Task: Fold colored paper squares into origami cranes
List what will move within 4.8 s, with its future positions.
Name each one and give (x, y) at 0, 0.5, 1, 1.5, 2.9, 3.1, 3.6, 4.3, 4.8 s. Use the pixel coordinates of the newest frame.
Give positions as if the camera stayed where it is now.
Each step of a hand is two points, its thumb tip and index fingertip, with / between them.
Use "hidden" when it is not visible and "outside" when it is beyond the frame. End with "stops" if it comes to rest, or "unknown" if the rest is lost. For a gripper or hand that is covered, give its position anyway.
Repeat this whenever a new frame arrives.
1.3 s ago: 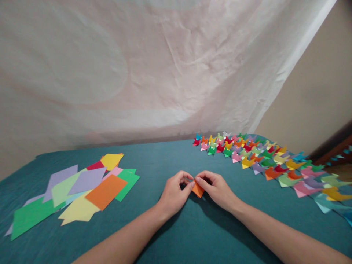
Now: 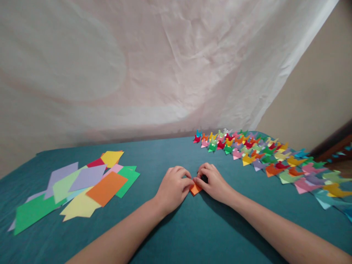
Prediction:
left hand: (192, 186)/(195, 187) (193, 188)/(196, 186) (191, 187)/(198, 184) (188, 186)/(197, 184) (191, 198)/(196, 195) (191, 200)/(197, 196) (190, 200)/(199, 197) (191, 196)/(197, 191) (191, 197)/(197, 192)
right hand: (195, 179)/(198, 181) (194, 177)/(197, 179) (194, 176)/(197, 177) (194, 175)/(197, 177) (193, 176)/(197, 178) (193, 176)/(197, 177) (193, 174)/(196, 174) stops

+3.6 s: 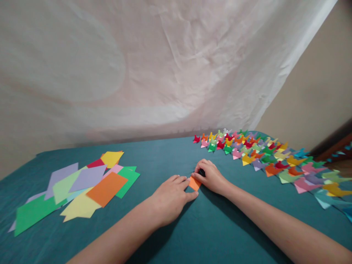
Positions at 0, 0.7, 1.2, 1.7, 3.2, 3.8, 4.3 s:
left hand: (190, 200)/(199, 197) (191, 196)/(197, 191) (191, 197)/(197, 192) (191, 193)/(195, 191) (193, 186)/(190, 180) (192, 177)/(190, 180) (192, 177)/(190, 180)
right hand: (193, 174)/(196, 175) (193, 173)/(195, 174) (193, 172)/(195, 173) (195, 174)/(196, 174) (199, 185)/(196, 176) (199, 177)/(198, 181) (199, 177)/(199, 179)

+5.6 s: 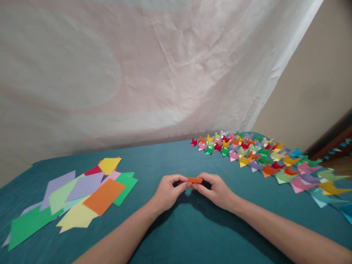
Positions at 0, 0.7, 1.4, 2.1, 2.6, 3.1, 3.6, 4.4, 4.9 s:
left hand: (191, 183)/(193, 185) (189, 177)/(187, 184) (185, 174)/(186, 178) (190, 182)/(191, 185) (188, 182)/(188, 183) (187, 184)/(189, 183) (187, 184)/(190, 176) (188, 187)/(190, 187) (195, 199)/(191, 189)
right hand: (195, 185)/(195, 188) (195, 184)/(199, 189) (198, 182)/(198, 185) (196, 185)/(194, 186) (195, 184)/(199, 187) (198, 184)/(195, 184) (199, 184)/(196, 184) (199, 184)/(196, 184) (199, 189)/(203, 192)

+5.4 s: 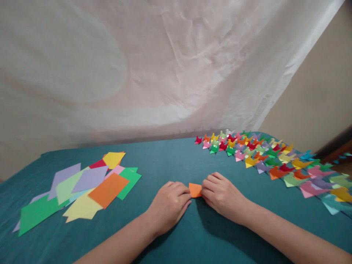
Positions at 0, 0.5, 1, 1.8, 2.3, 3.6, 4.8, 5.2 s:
left hand: (191, 201)/(194, 200) (190, 201)/(194, 200) (190, 201)/(196, 196) (190, 202)/(194, 200) (191, 204)/(196, 200) (197, 222)/(197, 199) stops
right hand: (202, 194)/(206, 198) (203, 200)/(198, 193) (204, 200)/(198, 193) (202, 191)/(200, 195) (201, 190)/(200, 193) (200, 189)/(200, 192) (203, 188)/(197, 188) (206, 201)/(197, 195)

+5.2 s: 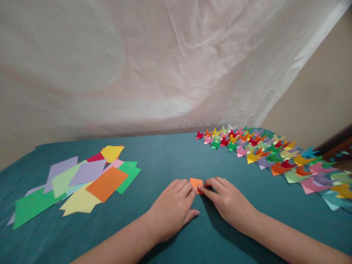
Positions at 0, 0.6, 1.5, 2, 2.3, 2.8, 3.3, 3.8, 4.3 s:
left hand: (199, 215)/(198, 194) (201, 214)/(199, 194) (195, 208)/(192, 196) (185, 198)/(194, 192) (186, 199)/(194, 193) (187, 197)/(194, 193) (184, 197)/(194, 197) (185, 196)/(195, 193) (184, 201)/(195, 196)
right hand: (208, 196)/(199, 190) (207, 194)/(200, 191) (207, 197)/(200, 192) (206, 197)/(200, 191) (209, 193)/(199, 192) (201, 189)/(201, 188) (200, 191)/(200, 195) (202, 190)/(201, 196) (202, 188)/(203, 192)

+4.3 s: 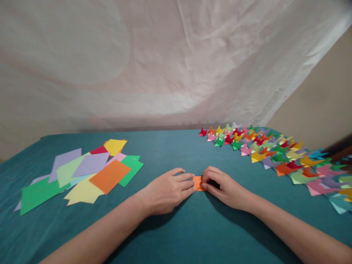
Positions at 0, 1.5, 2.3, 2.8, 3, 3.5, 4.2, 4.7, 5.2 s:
right hand: (205, 185)/(206, 189) (205, 184)/(205, 186) (204, 184)/(205, 186) (205, 184)/(205, 186) (204, 184)/(205, 186) (205, 183)/(201, 177) (204, 181)/(201, 166) stops

